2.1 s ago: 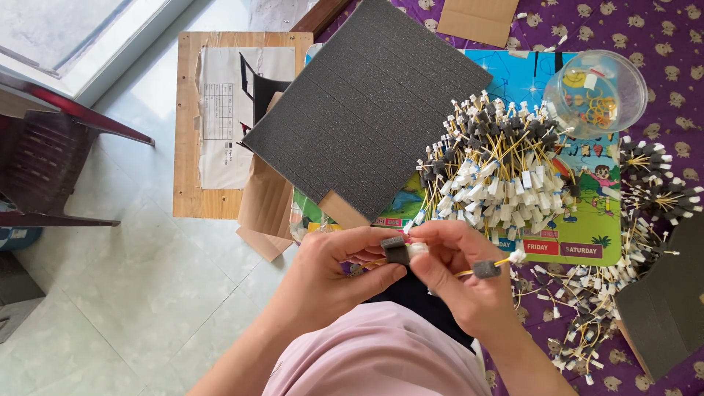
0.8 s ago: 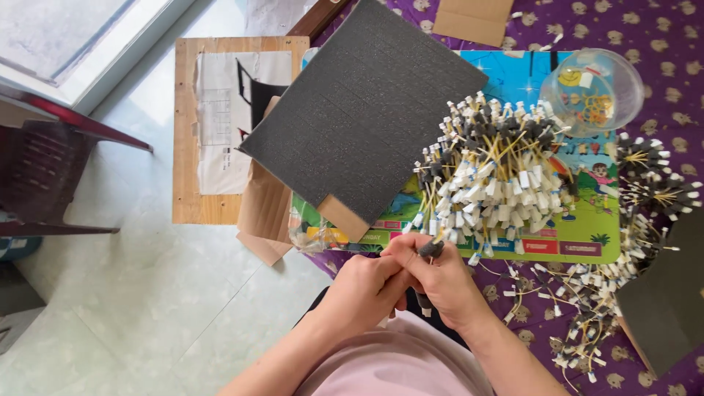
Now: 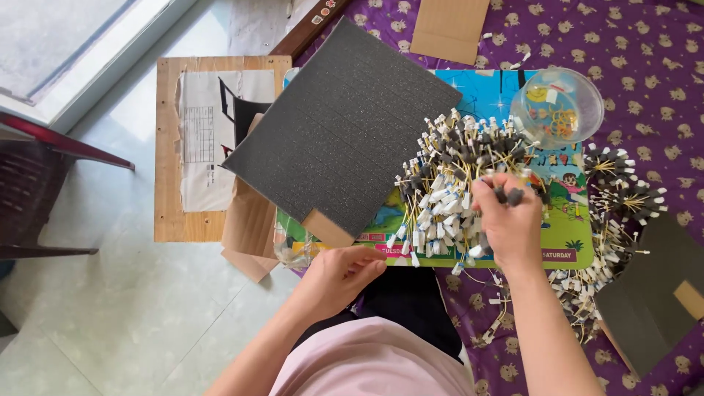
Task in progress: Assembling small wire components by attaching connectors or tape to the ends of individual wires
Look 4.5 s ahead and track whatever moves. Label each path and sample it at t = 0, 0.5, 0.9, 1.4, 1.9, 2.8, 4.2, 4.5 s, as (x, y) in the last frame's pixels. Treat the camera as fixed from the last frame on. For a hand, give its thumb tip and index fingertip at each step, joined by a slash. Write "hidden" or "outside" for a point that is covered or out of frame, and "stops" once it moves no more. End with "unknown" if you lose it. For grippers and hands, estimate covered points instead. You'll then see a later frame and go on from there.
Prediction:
bunch of foam-wrapped wires: (497, 216) (496, 265) (481, 278) (437, 265) (396, 245) (390, 264) (425, 283) (432, 286)
yellow wire with white connectors: (482, 176) (465, 219) (451, 236) (400, 205) (363, 196) (347, 196) (353, 212) (342, 216)
gray foam strip: hidden hidden hidden (361, 213) (318, 195) (337, 259) (370, 244) (373, 252)
left hand: (382, 266)/(386, 258) (407, 225)/(408, 226) (457, 209)/(460, 200) (366, 222)/(369, 211) (306, 181)/(304, 175) (357, 259)/(348, 237) (375, 248)/(364, 274) (365, 267)/(374, 250)
right hand: (474, 182)/(476, 194) (455, 263)/(454, 261) (448, 281)/(445, 272) (409, 235)/(404, 245) (375, 218)/(373, 234) (366, 221)/(358, 237) (385, 261)/(387, 255) (398, 263)/(399, 255)

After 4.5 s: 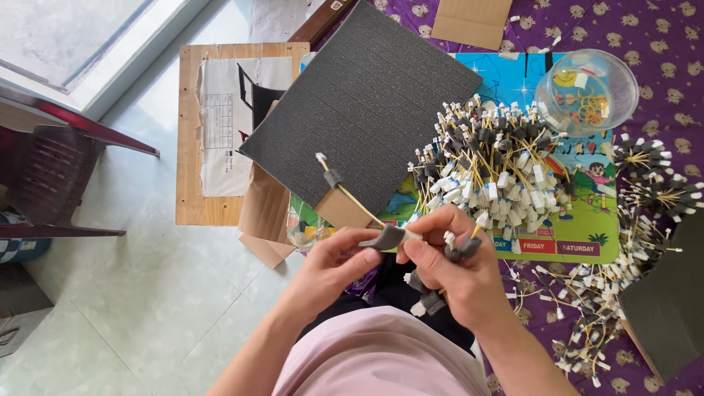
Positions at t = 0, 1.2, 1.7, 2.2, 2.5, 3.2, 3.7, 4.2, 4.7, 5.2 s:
bunch of foam-wrapped wires: (444, 273) (438, 291) (448, 273) (441, 285) (442, 283) (440, 288) (437, 272) (517, 209) (566, 160) (440, 229)
yellow wire with white connectors: (354, 200) (348, 284) (366, 214) (338, 224) (327, 238) (324, 274) (408, 267) hidden hidden hidden
yellow wire with white connectors: hidden hidden hidden hidden hidden hidden hidden (501, 172) (547, 106) (383, 170)
gray foam strip: (385, 239) (365, 265) (395, 247) (383, 236) (378, 245) (378, 260) (402, 300) hidden hidden hidden
left hand: (377, 253)/(387, 237) (354, 235)/(356, 227) (403, 297)/(401, 298) (388, 277)/(390, 224) (378, 274)/(385, 223) (383, 279)/(390, 247) (415, 306)/(378, 301) (407, 247)/(396, 246) (411, 232)/(403, 231) (400, 190)/(403, 195)
right hand: (410, 248)/(411, 241) (387, 287)/(391, 281) (412, 240)/(415, 241) (402, 266)/(405, 255) (396, 266)/(398, 256) (402, 254)/(394, 266) (408, 233)/(385, 257) (497, 179)/(508, 187) (533, 122)/(544, 122) (396, 208)/(404, 217)

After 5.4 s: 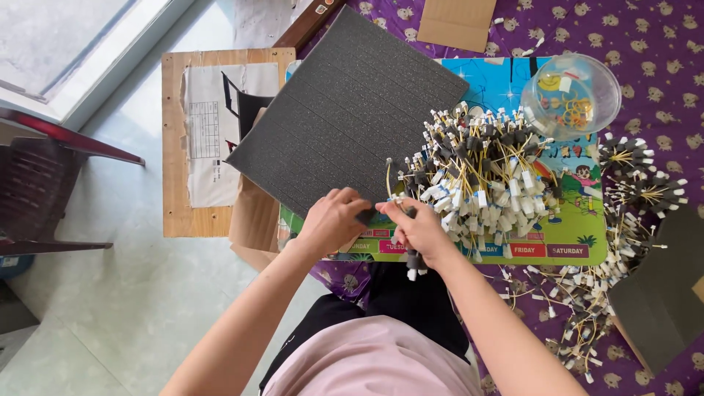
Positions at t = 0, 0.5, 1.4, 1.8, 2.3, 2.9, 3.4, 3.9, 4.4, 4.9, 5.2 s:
dark gray foam sheet: (348, 122) (342, 121) (330, 147) stops
bunch of foam-wrapped wires: (410, 235) (407, 231) (397, 271) (411, 284) (415, 287) (409, 292) (407, 287) (407, 291) (407, 291) (416, 301) (421, 298)
yellow wire with white connectors: (388, 180) (382, 175) (364, 201) (355, 221) (349, 235) (347, 237) (337, 235) (342, 238) (336, 240) (339, 296) (349, 297)
gray foam strip: (365, 213) (295, 182) (323, 270) (355, 270) (375, 244) (373, 246) (368, 243) (367, 246) (371, 248) (368, 270) (356, 247)
left hand: (364, 230)/(368, 208) (264, 179)/(253, 162) (339, 250)/(341, 235) (347, 275)/(340, 282) (375, 253)/(371, 257) (374, 253)/(369, 259) (371, 249)/(371, 256) (371, 247)/(363, 256) (378, 261)/(375, 257) (348, 255)/(368, 249) (342, 235)/(345, 217)
right hand: (379, 198)/(377, 209) (377, 198)/(375, 210) (377, 227)/(369, 240) (380, 249)/(366, 260) (399, 246)/(370, 231) (390, 251)/(364, 258) (386, 242)/(363, 229) (378, 256)/(360, 234) (392, 242)/(378, 244) (387, 269)/(381, 274) (382, 265)/(380, 268)

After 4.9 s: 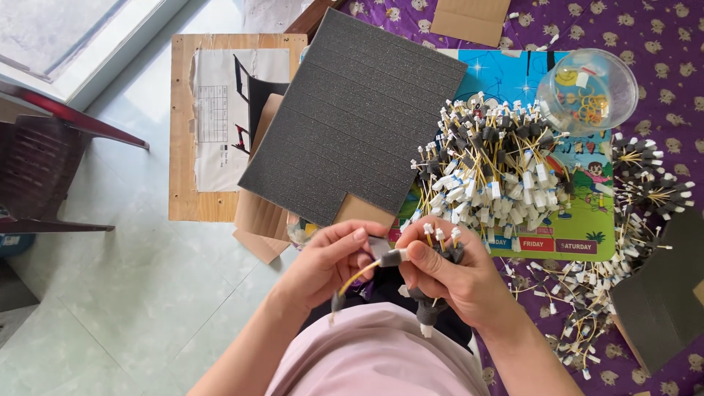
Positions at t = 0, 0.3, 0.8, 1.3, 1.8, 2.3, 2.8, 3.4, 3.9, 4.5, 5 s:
bunch of foam-wrapped wires: (437, 279) (438, 279) (447, 260) (437, 269) (433, 276) (436, 271) (428, 275) (430, 278) (444, 261) (421, 239) (418, 240)
yellow wire with white connectors: (359, 273) (365, 276) (382, 223) (365, 217) (346, 223) (344, 232) (320, 261) (361, 258) (424, 273) hidden hidden
gray foam strip: (384, 252) (375, 227) (406, 240) (400, 220) (387, 231) (393, 231) (378, 243) (389, 245) hidden hidden hidden
gray foam strip: hidden hidden hidden hidden hidden hidden hidden hidden hidden (389, 196) (349, 180)
left hand: (364, 235)/(384, 231) (362, 213)/(364, 196) (390, 271)/(397, 267) (393, 267)/(401, 219) (376, 233)/(381, 202) (390, 254)/(388, 206) (365, 236)/(371, 212) (390, 260)/(386, 224) (427, 301)/(418, 295) (393, 208)/(387, 202) (330, 179)/(319, 155)
right hand: (409, 247)/(401, 253) (399, 246)/(397, 249) (428, 213)/(430, 228) (414, 241)/(414, 239) (399, 257)/(399, 250) (409, 239)/(412, 245) (393, 244)/(395, 256) (407, 229)/(413, 254) (416, 223)/(414, 212) (401, 220)/(396, 196) (400, 227)/(394, 197)

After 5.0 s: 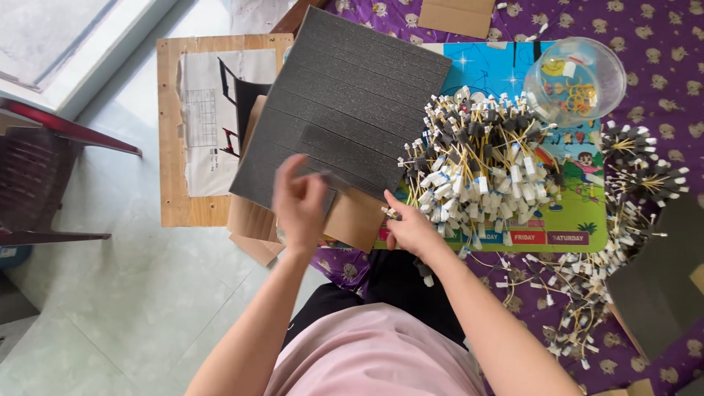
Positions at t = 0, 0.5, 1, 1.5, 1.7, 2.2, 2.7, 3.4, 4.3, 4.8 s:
bunch of foam-wrapped wires: (409, 239) (454, 235) (506, 197) (424, 258) (431, 265) (431, 276) (430, 278) (430, 270) (440, 267) (432, 269)
yellow wire with white connectors: hidden hidden (491, 168) (409, 168) (390, 183) (366, 197) (359, 204) (349, 209) (358, 243) (347, 214)
gray foam strip: (336, 181) (303, 226) (333, 231) (359, 219) (367, 238) (388, 225) (384, 229) (386, 235) (389, 238) (390, 227)
left hand: (316, 181)/(304, 157) (291, 220)/(277, 185) (315, 221)/(310, 184) (387, 228)/(373, 182) (361, 233)/(374, 235) (385, 242)/(378, 242) (386, 240)/(375, 245) (365, 253)/(372, 249) (378, 254)/(381, 239) (392, 268)/(394, 247)
right hand: (391, 226)/(384, 196) (440, 200)/(439, 194) (491, 188)/(496, 175) (420, 213)/(408, 209) (419, 231)/(405, 216) (416, 230)/(396, 221) (409, 233)/(387, 225) (414, 228)/(405, 224) (408, 229)/(424, 241) (412, 235)/(411, 237)

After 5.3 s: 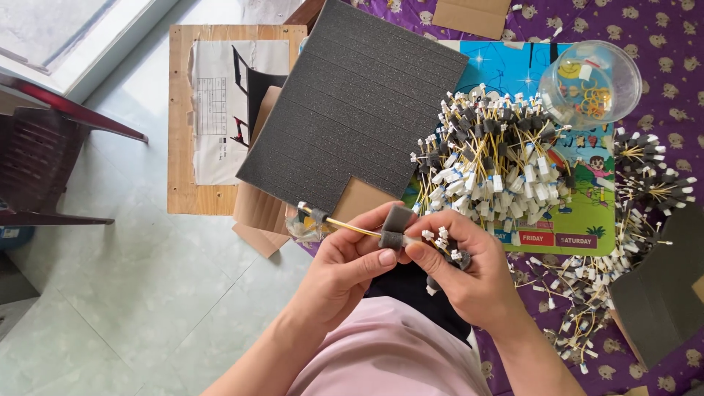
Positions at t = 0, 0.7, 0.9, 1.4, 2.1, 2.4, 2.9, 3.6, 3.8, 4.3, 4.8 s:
bunch of foam-wrapped wires: (445, 264) (443, 270) (441, 270) (444, 274) (445, 238) (428, 234) (426, 230) (442, 282) (482, 265) (544, 189) (458, 260)
yellow wire with white connectors: (352, 228) (332, 259) (325, 258) (349, 248) hidden hidden hidden hidden hidden hidden hidden
yellow wire with white connectors: hidden hidden hidden hidden hidden hidden hidden hidden hidden (518, 158) (425, 163)
gray foam strip: (395, 228) (391, 244) (386, 239) (392, 245) hidden hidden hidden hidden hidden hidden hidden
gray foam strip: hidden hidden hidden hidden hidden (397, 183) (309, 150) (394, 252) (399, 253) (397, 241) (415, 214)
left hand: (391, 258)/(400, 209) (384, 244)/(388, 211) (374, 231)/(378, 205) (394, 262)/(389, 220) (400, 223)/(401, 219) (396, 200)/(393, 186) (276, 145)/(258, 128) (403, 284)/(391, 253) (394, 261)/(388, 258) (394, 247)/(387, 250) (420, 225)/(419, 228)
right hand: (411, 246)/(412, 241) (406, 247)/(409, 245) (409, 244)/(409, 247) (415, 231)/(412, 239) (426, 198)/(422, 199) (406, 218)/(407, 181) (405, 217)/(405, 180) (408, 269)/(387, 242) (460, 228)/(453, 209) (506, 179)/(519, 181) (449, 214)/(434, 226)

